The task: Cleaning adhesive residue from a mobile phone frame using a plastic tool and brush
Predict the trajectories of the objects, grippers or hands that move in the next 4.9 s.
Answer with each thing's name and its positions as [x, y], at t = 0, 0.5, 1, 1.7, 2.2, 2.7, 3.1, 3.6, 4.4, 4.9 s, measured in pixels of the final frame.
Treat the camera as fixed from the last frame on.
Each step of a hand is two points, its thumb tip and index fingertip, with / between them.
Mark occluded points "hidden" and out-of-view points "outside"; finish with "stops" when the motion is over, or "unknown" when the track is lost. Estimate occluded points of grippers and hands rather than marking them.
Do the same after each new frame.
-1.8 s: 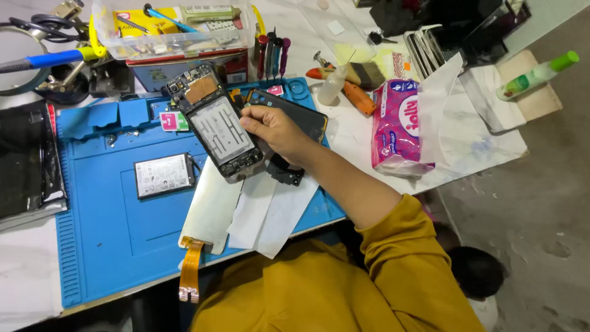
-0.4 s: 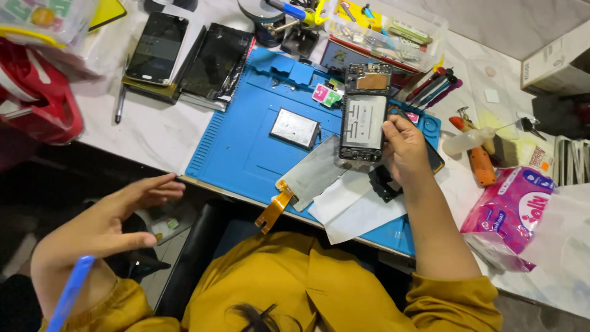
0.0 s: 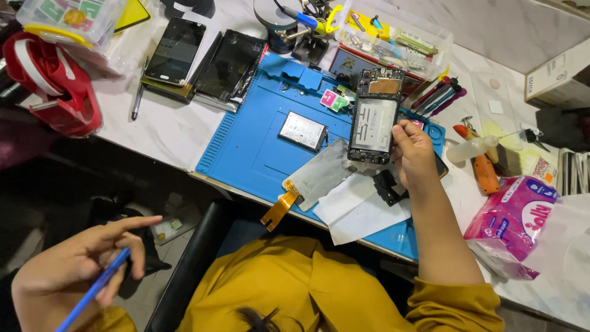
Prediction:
black phone frame: [375, 116] [388, 115] [377, 120] [353, 86] [340, 82] [339, 77] [340, 76] [340, 78] [340, 87] [340, 79]
blue toothbrush: [92, 293] [234, 207] [316, 158] [375, 181] [391, 140] [379, 152] [381, 150] [409, 135] [390, 147] [381, 150]
left hand: [101, 252]/[156, 220] [303, 125]/[312, 143] [374, 75]/[392, 97] [317, 70]/[355, 71] [303, 61]/[355, 55] [309, 59]/[360, 53] [306, 56]/[360, 52] [304, 54]/[359, 52] [302, 64]/[357, 65] [304, 57]/[358, 58]
right hand: [394, 127]/[387, 128] [408, 130]/[400, 125] [406, 134]/[400, 127] [365, 178]/[362, 170] [391, 135]/[382, 147] [376, 146]/[372, 155] [377, 146]/[374, 154] [401, 135]/[400, 136] [382, 148]/[377, 146] [375, 146]/[373, 148]

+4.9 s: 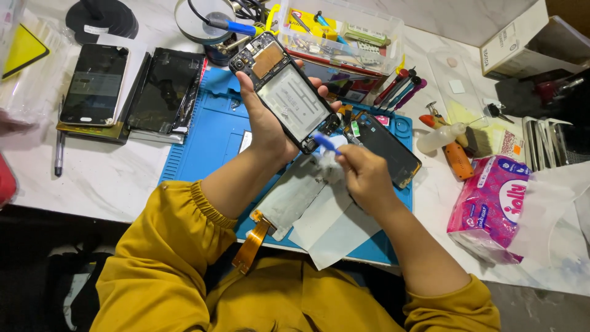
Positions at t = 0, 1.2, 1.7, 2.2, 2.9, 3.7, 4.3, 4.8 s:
black phone frame: [285, 93] [340, 137] [345, 144] [344, 139] [341, 133] [337, 131] [337, 128] [337, 123]
blue toothbrush: [347, 159] [359, 158] [370, 151] [378, 150] [385, 142] [374, 149] [355, 161] [352, 162]
left hand: [237, 75]/[301, 67] [317, 103]/[366, 131] [331, 107]/[361, 148] [331, 106]/[364, 140] [329, 100]/[364, 131] [328, 102]/[358, 128] [328, 104]/[353, 130] [320, 96]/[354, 127]
right hand: [340, 156]/[338, 157] [347, 156]/[350, 154] [359, 146]/[361, 149] [370, 148]/[373, 147] [380, 135]/[383, 139] [359, 144]/[365, 149] [347, 154]/[350, 167] [340, 161]/[346, 175]

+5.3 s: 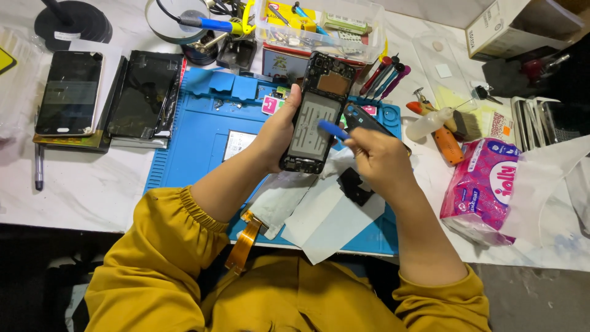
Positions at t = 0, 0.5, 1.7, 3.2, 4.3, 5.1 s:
black phone frame: [317, 113] [319, 116] [305, 99] [319, 102] [298, 91] [292, 90]
blue toothbrush: [358, 144] [367, 134] [359, 151] [372, 148] [338, 153] [332, 159]
left hand: [295, 82]/[336, 114] [301, 85]/[336, 117] [275, 76]/[327, 89] [298, 101]/[334, 88] [268, 106]/[301, 69] [265, 106]/[292, 70]
right hand: [347, 140]/[355, 151] [356, 130]/[363, 142] [343, 149]/[342, 153] [350, 140]/[354, 144] [329, 150]/[334, 165] [323, 153]/[327, 158]

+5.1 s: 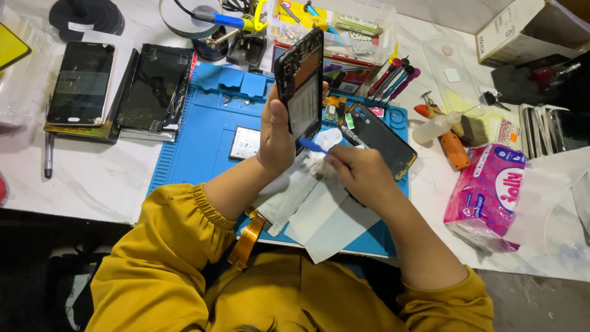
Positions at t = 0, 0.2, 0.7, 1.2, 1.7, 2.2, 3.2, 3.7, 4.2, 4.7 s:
black phone frame: [301, 89] [301, 91] [325, 98] [319, 106] [318, 122] [316, 125] [321, 146] [316, 136] [312, 128] [303, 116]
blue toothbrush: [337, 160] [356, 144] [352, 152] [362, 141] [355, 135] [358, 136] [351, 151] [348, 146] [364, 135] [347, 169]
left hand: [275, 104]/[303, 70] [276, 102]/[301, 67] [317, 111]/[299, 60] [276, 78]/[318, 56] [283, 80]/[332, 66] [288, 73]/[337, 65] [317, 93]/[354, 92] [307, 84]/[342, 81] [289, 74]/[329, 69] [278, 72]/[315, 66]
right hand: [329, 153]/[333, 158] [343, 143]/[350, 151] [324, 159]/[342, 135] [346, 147]/[343, 134] [363, 136]/[360, 113] [359, 139]/[344, 130] [350, 151]/[334, 141] [347, 150]/[330, 144] [360, 141]/[345, 131] [343, 171]/[327, 169]

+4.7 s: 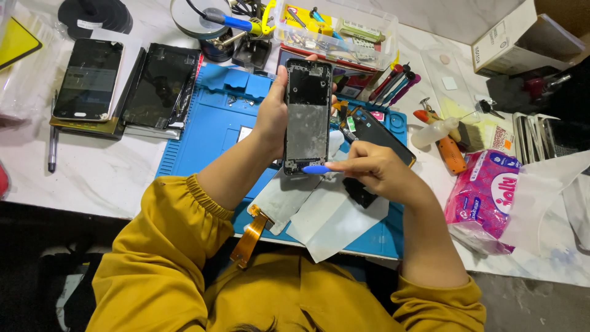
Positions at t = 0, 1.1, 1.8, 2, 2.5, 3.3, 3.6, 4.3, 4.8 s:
black phone frame: [307, 117] [301, 115] [315, 133] [317, 137] [318, 138] stops
blue toothbrush: [348, 169] [527, 111] [412, 123] [391, 134] [397, 141] [406, 135] [406, 140] [471, 120] [461, 126]
translucent needle-tip squeeze bottle: [434, 133] [434, 133] [408, 119] [386, 116] [383, 116] [386, 113] [385, 119] [441, 118] [438, 130]
left hand: [284, 74]/[320, 69] [272, 65]/[324, 80] [295, 88]/[337, 104] [300, 94]/[339, 110] [302, 95]/[340, 112] [304, 94]/[344, 113] [307, 98]/[342, 112] [295, 93]/[340, 108] [298, 91]/[342, 110]
right hand: [345, 171]/[329, 169] [467, 110]/[508, 108] [391, 121]/[410, 114] [376, 117]/[382, 119] [386, 120]/[368, 106] [391, 108]/[386, 103] [395, 114]/[382, 110] [444, 117]/[462, 110] [433, 135]/[453, 128]

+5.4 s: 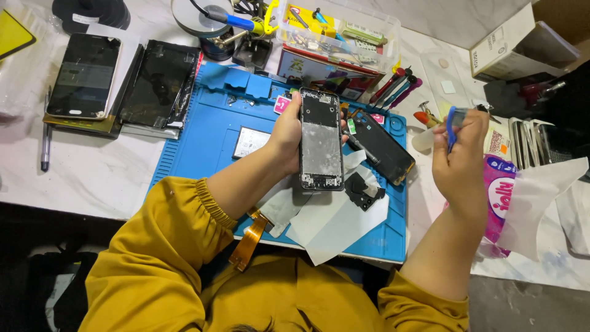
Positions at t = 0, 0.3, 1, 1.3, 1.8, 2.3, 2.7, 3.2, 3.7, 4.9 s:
black phone frame: [322, 140] [323, 140] [323, 145] [322, 143] [323, 150] [321, 145] [320, 139] [317, 140] [315, 136] [320, 153]
blue toothbrush: [452, 135] [396, 139] [367, 137] [361, 153] [358, 149] [345, 182] [353, 174] [369, 150] [362, 182] [362, 147]
left hand: [296, 90]/[340, 112] [301, 97]/[340, 111] [307, 99]/[341, 115] [310, 93]/[346, 116] [314, 103]/[344, 116] [314, 100]/[341, 108] [311, 92]/[344, 103] [310, 90]/[343, 104] [306, 85]/[341, 103] [314, 108]/[339, 117]
right hand: [444, 138]/[449, 128] [406, 148]/[406, 137] [381, 153]/[358, 136] [376, 168]/[351, 155] [373, 164]/[348, 148] [358, 183]/[332, 170] [370, 178]/[344, 169] [380, 163]/[361, 168] [377, 179]/[351, 172] [375, 163]/[348, 148]

